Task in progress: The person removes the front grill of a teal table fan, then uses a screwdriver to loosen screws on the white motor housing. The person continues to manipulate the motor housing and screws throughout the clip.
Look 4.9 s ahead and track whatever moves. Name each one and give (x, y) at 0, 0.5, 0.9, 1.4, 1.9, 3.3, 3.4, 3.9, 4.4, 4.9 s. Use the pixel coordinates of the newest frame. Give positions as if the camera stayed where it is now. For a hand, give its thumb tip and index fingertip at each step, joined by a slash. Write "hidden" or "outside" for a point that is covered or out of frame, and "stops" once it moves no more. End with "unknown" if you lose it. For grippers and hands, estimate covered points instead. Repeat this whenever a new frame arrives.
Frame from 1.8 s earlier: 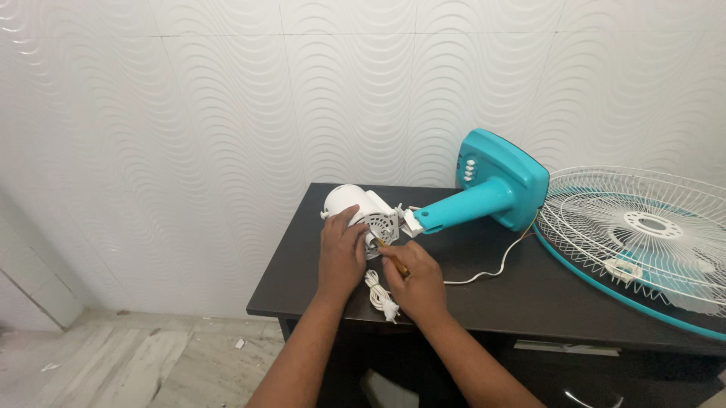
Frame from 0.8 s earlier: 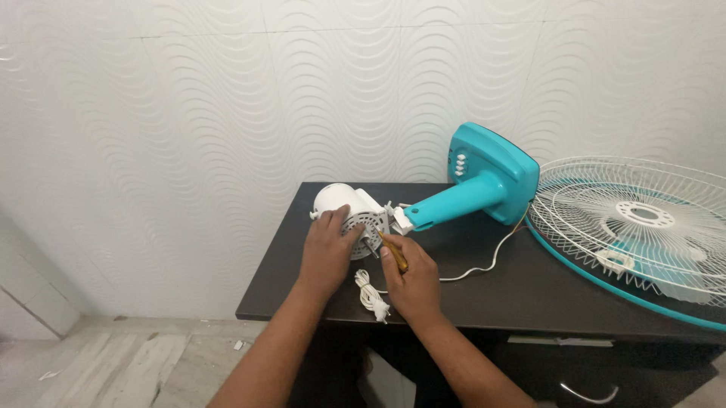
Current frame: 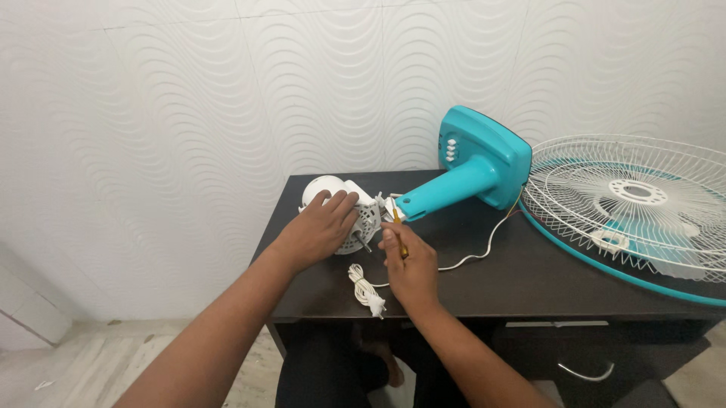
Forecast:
yellow-handled screwdriver: (398, 230) (402, 227) (391, 222) (526, 239) (544, 240) (387, 241) stops
small metal screw: hidden hidden (375, 236) hidden hidden (552, 282) stops
left hand: (345, 228)/(349, 212) (364, 218)/(357, 209) (371, 235)/(368, 238) (361, 241)/(355, 238) (361, 244)/(358, 244) (352, 232)/(302, 211) stops
right hand: (385, 231)/(381, 225) (381, 236)/(383, 224) (379, 242)/(378, 230) (523, 262)/(526, 252) (569, 269)/(545, 240) (384, 241)/(388, 239) (384, 240)/(388, 240) (387, 239)/(386, 243) (388, 239)/(386, 246) (391, 239)/(385, 239)

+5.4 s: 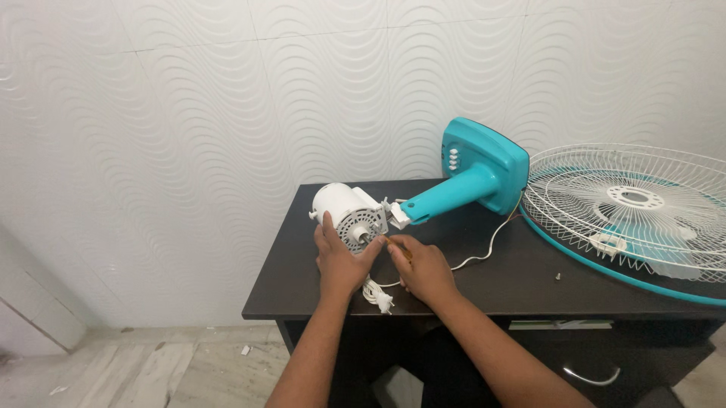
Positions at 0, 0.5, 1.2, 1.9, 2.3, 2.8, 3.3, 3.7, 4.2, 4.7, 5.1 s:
yellow-handled screwdriver: (400, 250) (392, 244) (387, 241) (384, 239) (385, 241) (387, 239) (386, 241) (393, 244) stops
left hand: (381, 240)/(321, 212) (375, 242)/(322, 212) (379, 245)/(336, 207) stops

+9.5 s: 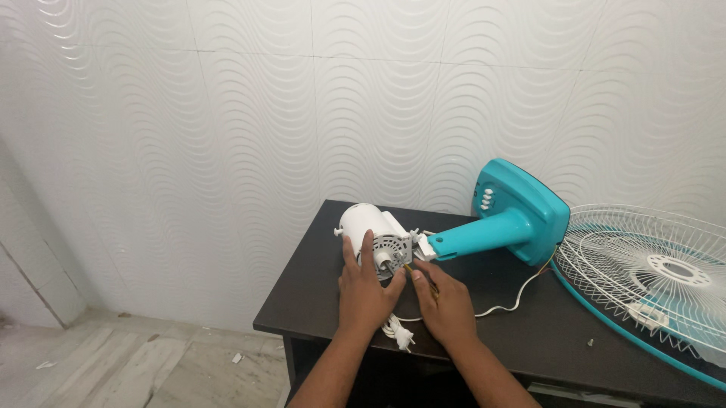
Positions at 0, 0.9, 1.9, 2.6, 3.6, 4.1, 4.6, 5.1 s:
yellow-handled screwdriver: (423, 279) (422, 285) (420, 287) (443, 287) (422, 285) (420, 278) stops
left hand: (402, 273)/(365, 231) (400, 273)/(364, 232) (400, 272)/(363, 232) (401, 272)/(365, 231) (402, 271)/(365, 231) (359, 253)/(350, 248) (341, 250)/(350, 262) (341, 249)/(350, 260)
right hand: (415, 273)/(415, 266) (410, 285)/(410, 269) (409, 287)/(406, 267) (442, 269)/(432, 283) (411, 283)/(418, 267) stops

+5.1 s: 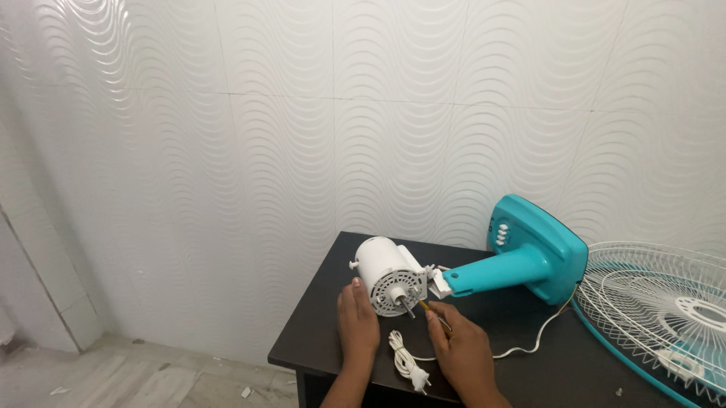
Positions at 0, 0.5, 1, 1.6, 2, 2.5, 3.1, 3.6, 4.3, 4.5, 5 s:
yellow-handled screwdriver: (436, 315) (436, 316) (439, 319) (439, 318) (437, 315) (438, 317) (440, 315) (456, 325) (421, 302) (417, 299) (420, 294)
left hand: (357, 281)/(365, 292) (368, 285)/(367, 292) (372, 288)/(367, 292) (372, 287)/(367, 291) (372, 286)/(368, 290) (373, 286)/(368, 291) (374, 286)/(369, 289) (376, 287)/(368, 288) (380, 290)/(369, 290) stops
right hand: (429, 315)/(432, 306) (429, 316)/(433, 306) (432, 317)/(434, 306) (432, 317)/(434, 307) (432, 314)/(434, 304) (433, 316)/(435, 305) (433, 318)/(437, 308) (439, 315)/(445, 312) (417, 305)/(419, 291) (417, 301)/(418, 288) (415, 298)/(421, 284)

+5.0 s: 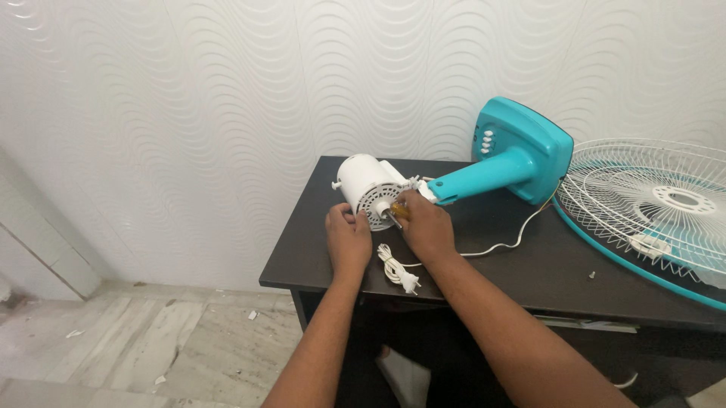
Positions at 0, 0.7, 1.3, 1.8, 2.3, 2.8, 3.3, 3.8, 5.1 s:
yellow-handled screwdriver: (400, 211) (397, 211) (398, 211) (412, 207) (457, 223) (437, 245) (452, 240) stops
right hand: (396, 216)/(401, 201) (395, 215)/(403, 203) (395, 214)/(404, 203) (403, 208)/(415, 200) (443, 222)/(445, 218) (427, 250)/(427, 245) (444, 243)/(444, 235) (436, 247)/(441, 241) (449, 249)/(453, 243)

